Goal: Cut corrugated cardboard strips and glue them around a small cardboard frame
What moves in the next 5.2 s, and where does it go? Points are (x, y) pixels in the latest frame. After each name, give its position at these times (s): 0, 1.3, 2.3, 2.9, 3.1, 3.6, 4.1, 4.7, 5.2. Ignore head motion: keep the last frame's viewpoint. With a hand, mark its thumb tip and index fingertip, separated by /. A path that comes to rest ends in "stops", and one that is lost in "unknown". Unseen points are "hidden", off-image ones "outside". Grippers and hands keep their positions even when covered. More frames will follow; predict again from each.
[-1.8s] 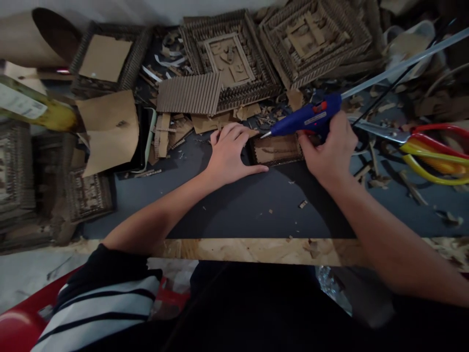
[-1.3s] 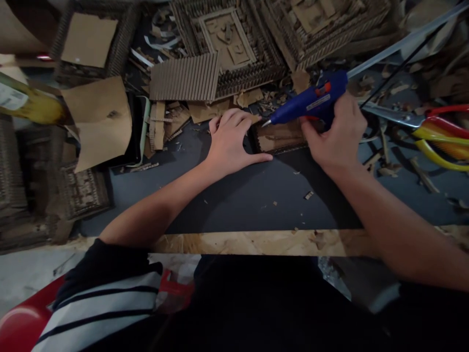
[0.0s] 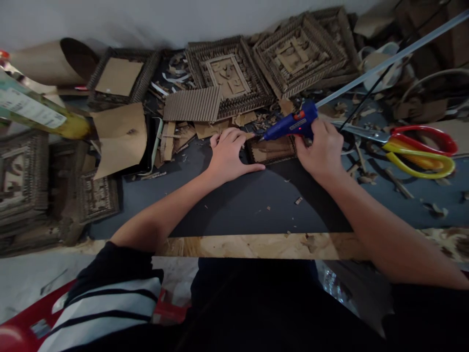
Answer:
blue hot glue gun: (297, 123) (306, 119) (317, 118) (328, 117) (330, 117) (372, 90) (343, 108) stops
thin corrugated cardboard strip: hidden hidden hidden hidden hidden hidden (229, 153) (264, 136) (261, 142)
left hand: (264, 168)/(254, 137) (267, 168)/(255, 137) (264, 169)/(254, 137) (262, 167)/(253, 137) (263, 167)/(253, 136) (250, 147)/(236, 114) (223, 150)/(225, 150) (245, 145)/(246, 147) (247, 147)/(249, 129)
right hand: (295, 138)/(297, 121) (304, 136)/(305, 124) (317, 136)/(315, 126) (331, 133)/(333, 113) (331, 133)/(336, 109) (342, 119)/(382, 87) (330, 123)/(344, 101) (281, 142)/(276, 130) (277, 138)/(271, 139)

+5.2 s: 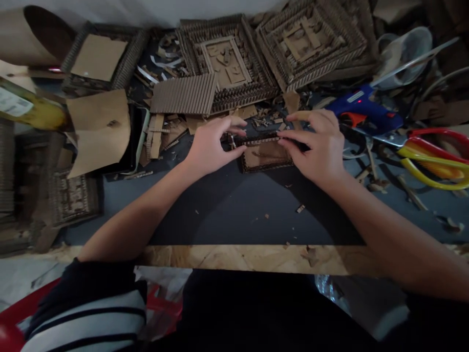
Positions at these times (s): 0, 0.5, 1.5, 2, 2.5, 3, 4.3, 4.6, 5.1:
left hand: (245, 147)/(247, 126) (240, 140)/(246, 138) (244, 143)/(247, 134) (242, 144)/(244, 134) (238, 143)/(243, 137) (245, 145)/(249, 141) (240, 141)/(248, 135) (239, 138)/(246, 132) (243, 140)/(248, 140)
right hand: (280, 138)/(272, 138) (280, 139)/(273, 140) (276, 141)/(272, 135) (279, 144)/(272, 140) (281, 150)/(275, 140) (276, 153)/(270, 143) (279, 147)/(277, 141) (286, 141)/(280, 139) (277, 140)/(277, 143)

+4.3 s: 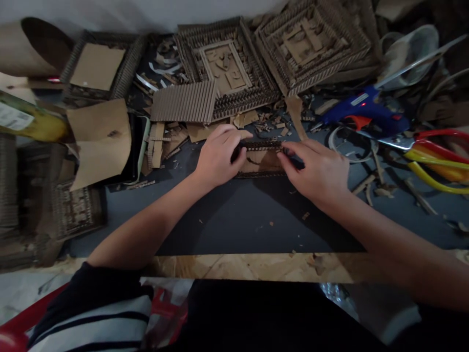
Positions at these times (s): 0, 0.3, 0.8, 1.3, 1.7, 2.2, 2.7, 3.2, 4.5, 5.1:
left hand: (242, 147)/(250, 140) (241, 143)/(248, 137) (245, 145)/(250, 144) (245, 146)/(251, 145) (246, 144)/(253, 140) (248, 151)/(252, 144) (247, 151)/(251, 144) (248, 151)/(252, 142) (253, 155)/(258, 150) (227, 141)/(237, 150)
right hand: (282, 152)/(280, 145) (290, 146)/(283, 144) (281, 145)/(280, 146) (282, 144)/(281, 146) (286, 160)/(267, 147) (277, 164)/(273, 144) (271, 161)/(261, 141) (262, 166)/(255, 148) (287, 161)/(278, 137) (278, 163)/(278, 138)

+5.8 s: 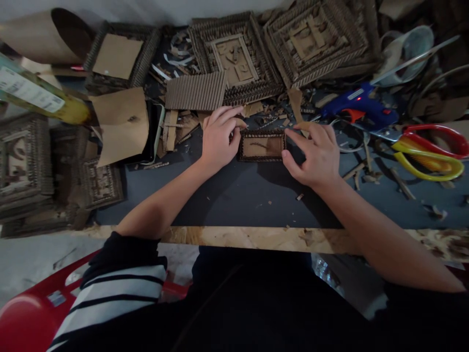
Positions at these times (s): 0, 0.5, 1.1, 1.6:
left hand: (235, 128)/(245, 130) (237, 122)/(241, 120) (245, 132)/(249, 128) (249, 137)/(253, 136)
right hand: (281, 152)/(281, 131) (278, 153)/(280, 133) (272, 155)/(274, 135) (272, 153)/(273, 132)

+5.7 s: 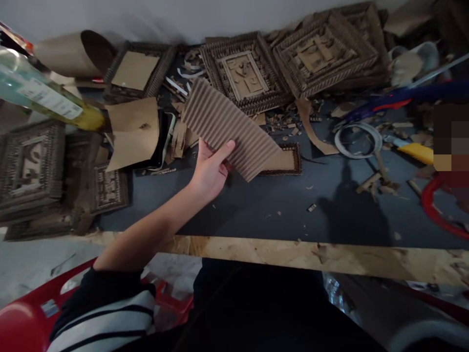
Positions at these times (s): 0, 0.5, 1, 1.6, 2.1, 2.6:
red and yellow scissors: hidden hidden (349, 202) (406, 176) (331, 194) (322, 196)
corrugated cardboard sheet: (229, 130) (224, 138) (228, 140) (245, 149) (214, 147) (227, 144)
left hand: (236, 141)/(218, 134) (223, 133)/(215, 135) (241, 153)/(233, 149) (253, 174)/(246, 159) (252, 174)/(233, 140) (257, 183)/(236, 143)

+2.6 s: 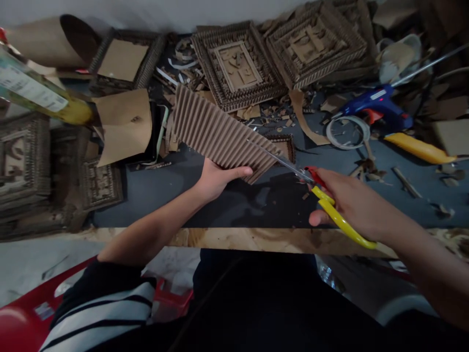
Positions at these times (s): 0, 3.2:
red and yellow scissors: (314, 184) (322, 199)
corrugated cardboard sheet: (221, 136) (227, 152)
left hand: (252, 173)/(231, 136) (243, 171)/(231, 147)
right hand: (294, 209)/(303, 183) (307, 219)/(330, 216)

